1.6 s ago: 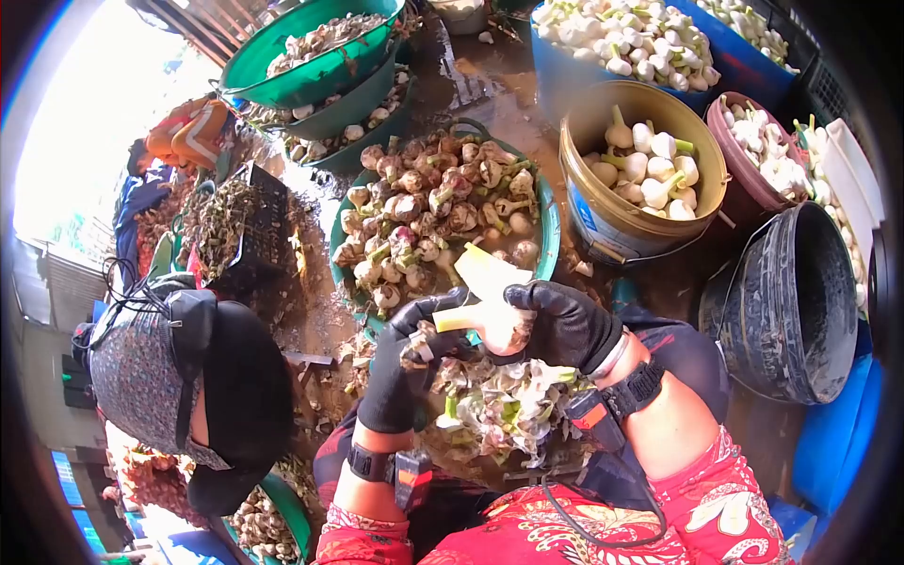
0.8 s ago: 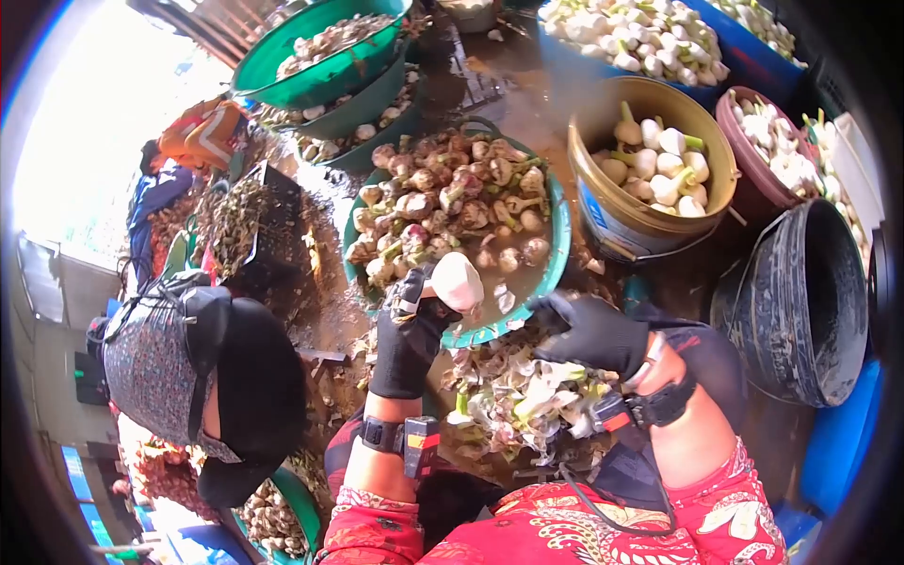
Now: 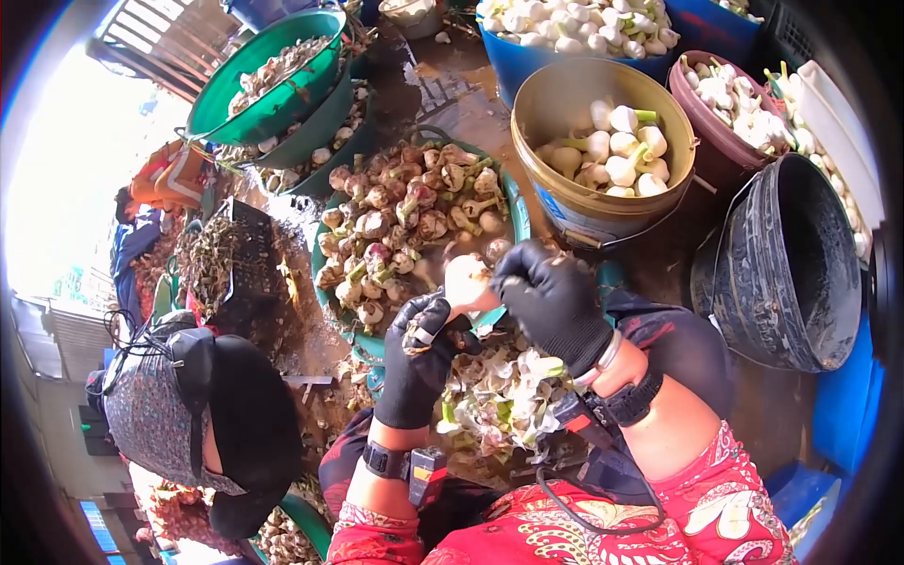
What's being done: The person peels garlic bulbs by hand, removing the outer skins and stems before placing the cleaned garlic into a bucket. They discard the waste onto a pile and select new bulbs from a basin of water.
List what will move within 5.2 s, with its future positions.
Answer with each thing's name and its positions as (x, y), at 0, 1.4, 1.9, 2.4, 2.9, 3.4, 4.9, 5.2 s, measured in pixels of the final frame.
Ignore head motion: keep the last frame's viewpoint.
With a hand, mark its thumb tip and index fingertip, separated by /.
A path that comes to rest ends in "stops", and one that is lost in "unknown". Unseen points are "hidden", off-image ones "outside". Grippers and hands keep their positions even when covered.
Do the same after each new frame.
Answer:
garlic bulb with stem: hidden (469, 279) (439, 327) (438, 313) (446, 302) (454, 358) (439, 332) (397, 317)
left hand: (432, 306)/(450, 295) (475, 278)/(472, 265) (408, 322)/(418, 305) (409, 317)/(414, 301) (414, 315)/(424, 302) (431, 339)/(429, 315) (424, 326)/(419, 309) (354, 305)/(379, 300)
right hand: (508, 274)/(512, 270) (519, 263)/(525, 246) (437, 353)/(421, 305) (432, 340)/(437, 286) (442, 313)/(445, 270) (446, 313)/(434, 341) (464, 336)/(467, 325) (509, 373)/(505, 360)

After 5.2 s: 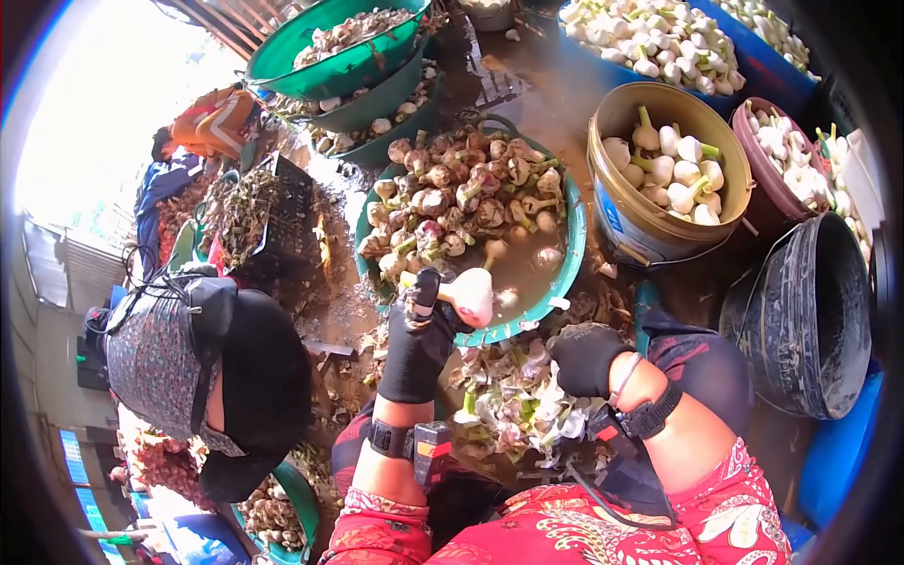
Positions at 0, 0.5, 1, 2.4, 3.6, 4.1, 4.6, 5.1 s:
garlic bulb with stem: (470, 295) (502, 278) (646, 128) hidden hidden hidden hidden hidden
garlic bulb with stem: hidden hidden hidden (492, 337) (513, 306) (520, 327) (515, 318) (529, 343)
left hand: (429, 274)/(452, 275) (456, 270)/(485, 268) (529, 155)/(549, 146) (489, 329)/(484, 293) (526, 323)/(514, 273) (523, 350)/(527, 295) (501, 326)/(513, 287) (540, 370)/(538, 307)
right hand: (560, 370)/(555, 357) (552, 308)/(556, 307) (604, 255)/(604, 267) (530, 359)/(516, 316) (534, 304)/(547, 308) (578, 280)/(577, 283) (542, 328)/(529, 307) (543, 320)/(540, 309)

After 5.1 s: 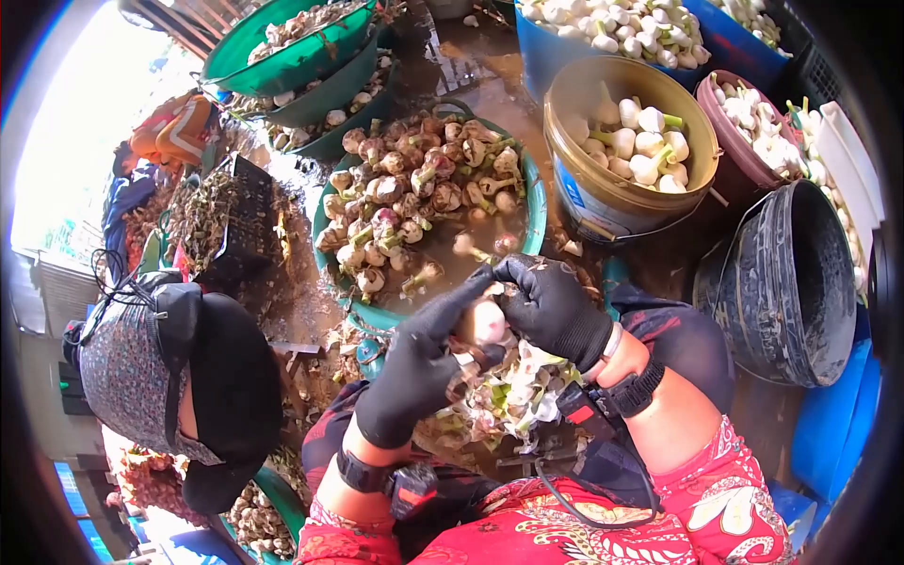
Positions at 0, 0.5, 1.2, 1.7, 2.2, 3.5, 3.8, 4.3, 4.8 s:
garlic bulb with stem: (484, 322) (485, 302) (481, 288) hidden hidden hidden hidden hidden hidden
garlic bulb with stem: hidden hidden hidden hidden (459, 244) (491, 302) (497, 302) (423, 278) (449, 266)
left hand: (496, 349)/(490, 282) (466, 303)/(466, 258) (444, 277)/(463, 262) (472, 214)/(473, 201) (495, 259)/(491, 253) (442, 293)/(448, 279) (441, 297)/(450, 294) (373, 268)/(392, 276) (420, 249)/(438, 247)
right hand: (498, 296)/(495, 285) (501, 289)/(493, 291) (521, 260)/(513, 257) (542, 303)/(544, 305) (542, 260)/(541, 235) (490, 264)/(471, 291) (493, 264)/(485, 293) (476, 335)/(461, 316) (488, 322)/(504, 312)

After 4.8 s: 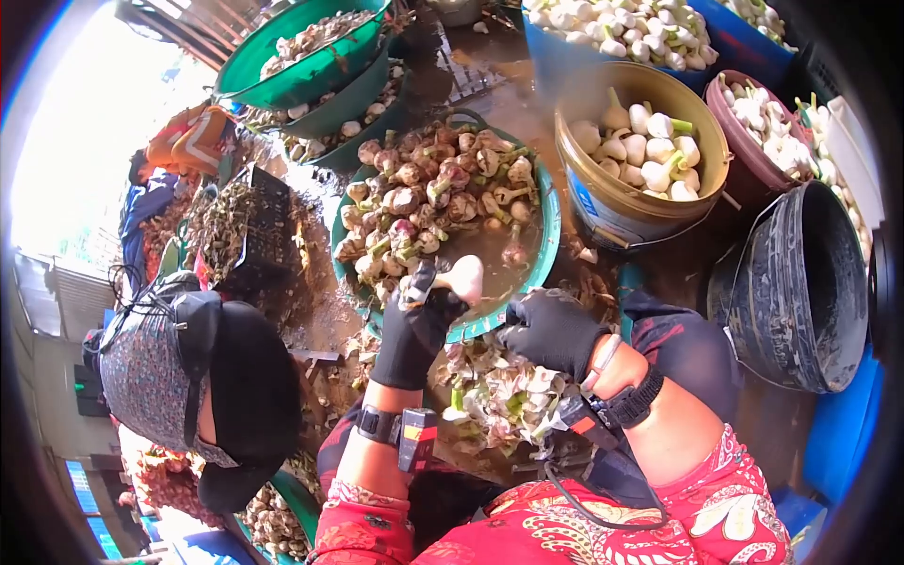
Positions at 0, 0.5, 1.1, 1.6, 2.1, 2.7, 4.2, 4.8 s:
garlic bulb with stem: (463, 278) (659, 174) (659, 174) (659, 174) (659, 174) (659, 174) (659, 174) hidden
garlic bulb with stem: (514, 254) (514, 254) (522, 255) (488, 283) (489, 286) (501, 304) (505, 315) (560, 135)
left hand: (434, 265)/(452, 262) (508, 299)/(506, 292) (516, 247)/(519, 248) (465, 282)/(467, 288) (454, 296)/(461, 292) (470, 311)/(473, 295) (470, 309)/(470, 286) (436, 166)/(458, 144)
right hand: (501, 334)/(517, 324) (583, 258)/(590, 253) (577, 258)/(581, 237) (489, 311)/(490, 246) (503, 257)/(480, 278) (510, 256)/(485, 287) (523, 264)/(512, 258) (513, 341)/(521, 323)

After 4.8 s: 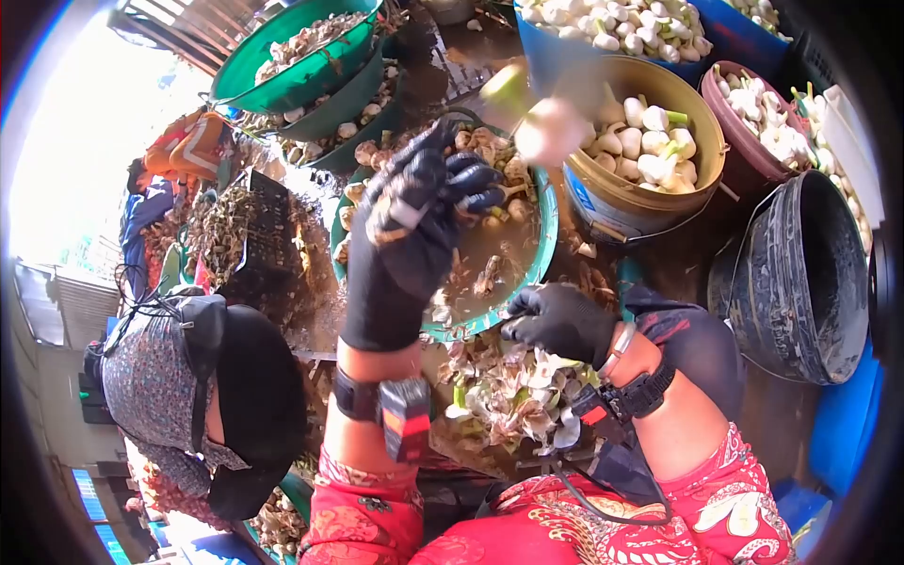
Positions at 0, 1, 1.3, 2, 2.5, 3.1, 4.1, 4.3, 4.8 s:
garlic bulb with stem: hidden (493, 270) (482, 287) (481, 281) (481, 286) (497, 337) (455, 281) (560, 136) hidden
left hand: (425, 167)/(447, 144) (465, 260)/(470, 269) (446, 289)/(454, 289) (458, 296)/(459, 291) (453, 292)/(459, 286) (475, 315)/(471, 294) (413, 274)/(431, 269) (436, 158)/(458, 129) (472, 256)/(459, 246)
right hand: (510, 337)/(518, 320) (491, 315)/(504, 245) (472, 313)/(475, 257) (480, 277)/(480, 248) (477, 282)/(477, 251) (492, 320)/(484, 325) (521, 338)/(514, 327) (516, 348)/(512, 335) (528, 332)/(530, 306)

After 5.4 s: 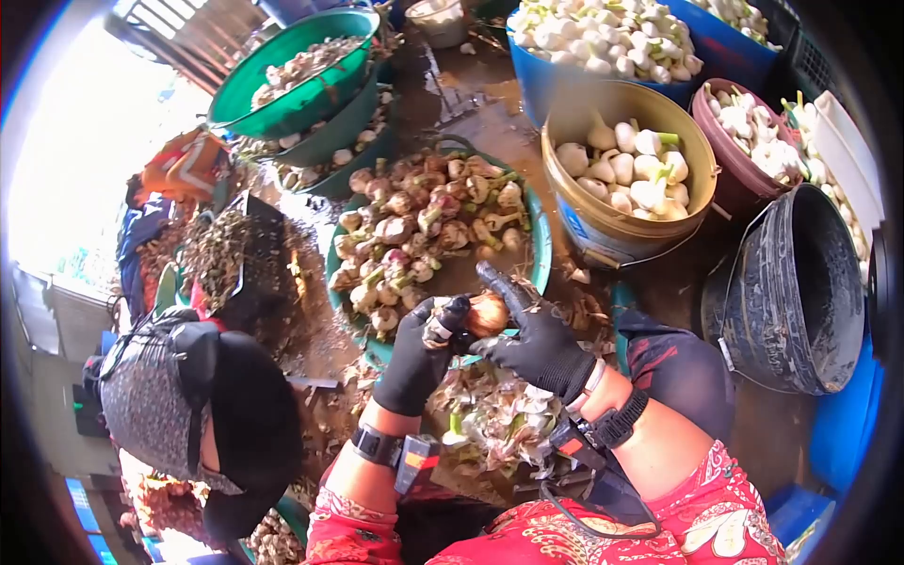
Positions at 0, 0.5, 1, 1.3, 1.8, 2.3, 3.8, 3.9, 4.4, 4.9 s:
garlic bulb with stem: (486, 314) (474, 324) (473, 331) (480, 390) (479, 349) (443, 310) hidden hidden hidden hidden
garlic bulb with stem: hidden hidden hidden hidden hidden hidden (470, 331) (475, 329) (488, 371) (474, 352)
left hand: (456, 303)/(470, 305) (447, 325)/(457, 323) (447, 339)/(455, 330) (469, 353)/(467, 324) (447, 342)/(454, 329) (421, 322)/(422, 298) (443, 333)/(448, 328) (452, 340)/(454, 332) (468, 348)/(465, 331) (453, 342)/(454, 327)
right hand: (473, 351)/(488, 269) (467, 346)/(466, 291) (480, 299)/(466, 299) (455, 346)/(462, 391) (481, 310)/(479, 324) (529, 391)/(519, 387) (467, 352)/(462, 300) (472, 344)/(464, 296) (486, 344)/(478, 369) (480, 337)/(480, 317)

